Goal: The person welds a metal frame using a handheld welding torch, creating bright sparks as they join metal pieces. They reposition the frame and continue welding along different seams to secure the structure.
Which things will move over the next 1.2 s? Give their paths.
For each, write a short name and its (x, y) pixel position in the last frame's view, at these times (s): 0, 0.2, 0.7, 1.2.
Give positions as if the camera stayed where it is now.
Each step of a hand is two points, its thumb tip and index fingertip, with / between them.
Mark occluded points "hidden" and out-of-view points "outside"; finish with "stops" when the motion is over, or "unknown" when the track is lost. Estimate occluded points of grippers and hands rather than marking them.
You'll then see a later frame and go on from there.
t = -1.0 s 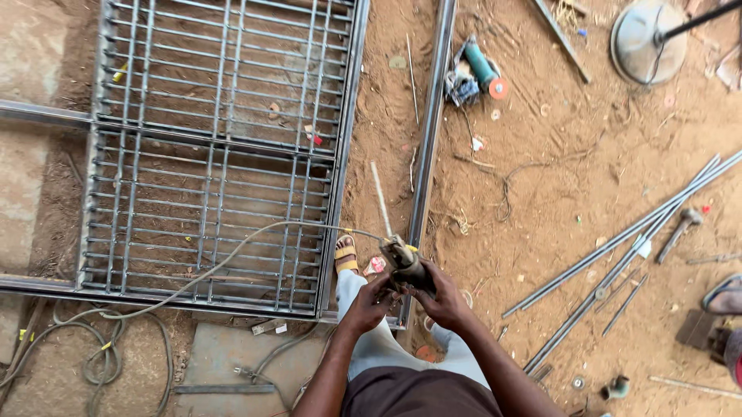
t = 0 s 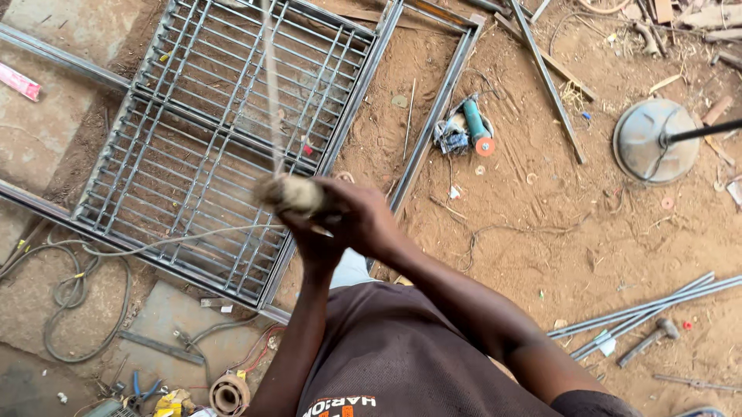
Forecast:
welding electrode holder with rod and cable: (301, 197) (269, 179) (247, 6) outside
left hand: (346, 218)/(291, 189) (271, 178)/(275, 155) (269, 9)/outside outside
right hand: (316, 223)/(316, 182) (291, 187)/(283, 147) (279, 32)/outside (419, 67)/(424, 61)

